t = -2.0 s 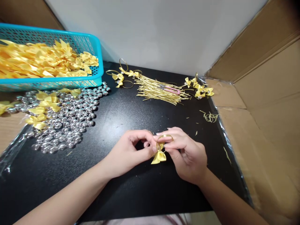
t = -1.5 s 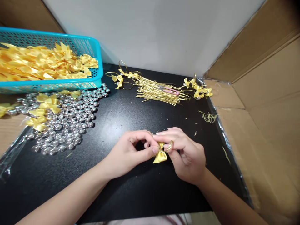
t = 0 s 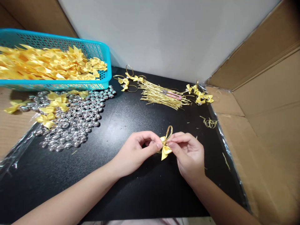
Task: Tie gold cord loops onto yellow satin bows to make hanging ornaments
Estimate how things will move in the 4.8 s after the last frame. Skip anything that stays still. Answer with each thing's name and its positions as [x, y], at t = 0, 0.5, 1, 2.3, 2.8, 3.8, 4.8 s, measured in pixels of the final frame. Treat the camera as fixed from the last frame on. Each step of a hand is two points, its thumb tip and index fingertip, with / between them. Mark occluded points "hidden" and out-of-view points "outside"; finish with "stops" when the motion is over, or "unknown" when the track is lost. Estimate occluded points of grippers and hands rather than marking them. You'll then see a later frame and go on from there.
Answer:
yellow satin bow: [165, 149] [166, 153] [165, 150] [162, 155] [161, 155] [159, 148] [162, 155]
thin gold cord: [169, 133] [168, 136] [160, 131] [165, 137] [165, 139] [163, 130] [160, 135]
left hand: [164, 144]/[160, 151] [166, 146]/[161, 153] [163, 145]/[160, 151] [163, 146]/[158, 153] [163, 147]/[158, 154] [158, 144]/[155, 149] [163, 147]/[157, 153]
right hand: [168, 143]/[172, 144] [168, 145]/[171, 149] [170, 141]/[173, 145] [160, 151]/[167, 150] [161, 147]/[168, 142] [164, 151]/[165, 150] [167, 144]/[167, 151]

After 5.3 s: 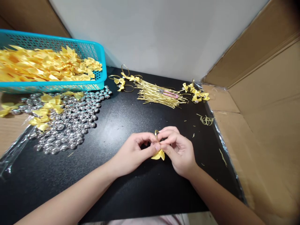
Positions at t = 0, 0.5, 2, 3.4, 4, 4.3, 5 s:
yellow satin bow: [159, 154] [160, 151] [159, 156] [158, 142] [157, 137] [159, 137] [156, 139]
thin gold cord: [157, 135] [153, 134] [165, 137] [164, 131] [163, 127] [167, 129] [158, 130]
left hand: [162, 146]/[157, 152] [160, 145]/[155, 152] [161, 148]/[156, 155] [157, 142]/[155, 147] [156, 140]/[154, 144] [157, 140]/[156, 139] [160, 139]/[156, 137]
right hand: [160, 144]/[161, 150] [165, 143]/[153, 139] [160, 145]/[161, 149] [160, 142]/[162, 145] [160, 139]/[161, 141] stops

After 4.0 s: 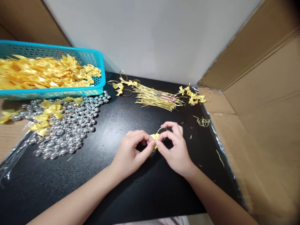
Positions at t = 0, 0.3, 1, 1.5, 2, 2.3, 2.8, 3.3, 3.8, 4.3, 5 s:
yellow satin bow: [155, 140] [157, 139] [153, 142] [159, 138] [159, 145] [158, 142] [158, 139] [156, 138] [158, 139] [163, 145] [162, 145]
thin gold cord: [160, 130] [164, 131] [156, 133] [154, 134] [150, 139] [157, 135] [176, 133] [186, 131] [165, 159] [186, 136] [205, 145]
left hand: [154, 142]/[152, 147] [154, 142]/[153, 142] [158, 142]/[153, 139] [155, 139]/[151, 138] [160, 141]/[160, 140] [158, 140]/[162, 140] [158, 138]/[161, 137] [157, 137]/[158, 135] [160, 141]/[160, 138] [161, 144]/[165, 140] [160, 144]/[165, 140]
right hand: [158, 141]/[158, 143] [157, 140]/[157, 143] [157, 141]/[156, 144] [167, 135]/[166, 137] [169, 137]/[168, 138] [168, 138]/[168, 139] [206, 126]/[206, 126] [255, 122]/[258, 122] [193, 144]/[195, 144] [254, 130]/[260, 129] unknown

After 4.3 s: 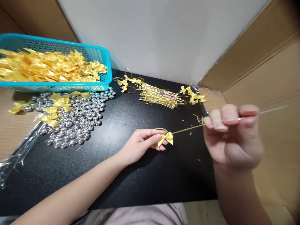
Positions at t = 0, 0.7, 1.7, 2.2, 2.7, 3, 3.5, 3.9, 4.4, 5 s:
yellow satin bow: [166, 138] [165, 139] [161, 134] [162, 134] stops
thin gold cord: [188, 129] [205, 137] [161, 150] stops
left hand: [164, 137]/[168, 134] [163, 138]/[167, 135] [162, 134]/[163, 131] [161, 133]/[164, 130] [160, 132]/[164, 129] [159, 133]/[166, 133] [162, 135]/[166, 135] [163, 135]/[166, 134] [162, 138]/[166, 133] [161, 139]/[166, 134]
right hand: [245, 119]/[250, 118] outside [169, 144]/[167, 149] [170, 145]/[170, 152] [171, 143]/[170, 150] [171, 142]/[170, 149] [171, 142]/[170, 150] [170, 143]/[170, 151] [169, 141]/[168, 149] [167, 141]/[167, 148]

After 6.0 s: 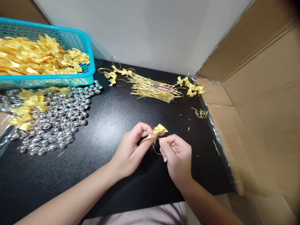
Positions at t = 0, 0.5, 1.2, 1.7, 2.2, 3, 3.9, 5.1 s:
yellow satin bow: [158, 131] [160, 132] [155, 132] [158, 131] [158, 130] [144, 120] [148, 121] [150, 126]
thin gold cord: [156, 151] [157, 151] [158, 147] [157, 150] [157, 150] [163, 137] [175, 134] [160, 135]
left hand: [154, 136]/[151, 139] [157, 134]/[154, 139] [156, 136]/[155, 141] [156, 134]/[153, 140] [155, 136]/[153, 139] [143, 122]/[140, 125] [148, 127]/[145, 123] [148, 127]/[148, 126]
right hand: [161, 140]/[162, 149] [162, 140]/[162, 147] [162, 141]/[161, 148] [162, 139]/[163, 146] [162, 138]/[162, 144] [214, 144]/[212, 148] [223, 118]/[238, 117] [179, 127]/[179, 130]

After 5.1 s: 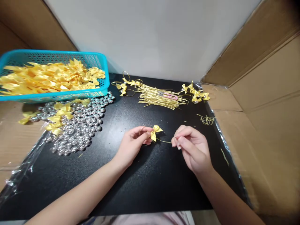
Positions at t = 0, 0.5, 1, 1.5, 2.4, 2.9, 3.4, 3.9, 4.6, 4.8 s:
yellow satin bow: [155, 132] [158, 135] [158, 140] [159, 139] [158, 137] [156, 135] [158, 137] stops
thin gold cord: [165, 141] [186, 138] [152, 136] [155, 133] [178, 136] [162, 147] [159, 148] [161, 149] [162, 151] [163, 152]
left hand: [154, 133]/[154, 132] [156, 136]/[155, 136] [157, 138]/[156, 137] [162, 143]/[158, 141] [155, 140]/[153, 138] [154, 138]/[152, 137] [158, 141]/[154, 138] stops
right hand: [182, 135]/[181, 137] [257, 132]/[258, 135] [162, 138]/[160, 140] [164, 138]/[163, 138] [220, 127]/[220, 127] [168, 141]/[168, 145] [163, 144]/[163, 152] [164, 145]/[166, 153] [164, 144]/[167, 152] [162, 143]/[166, 150]

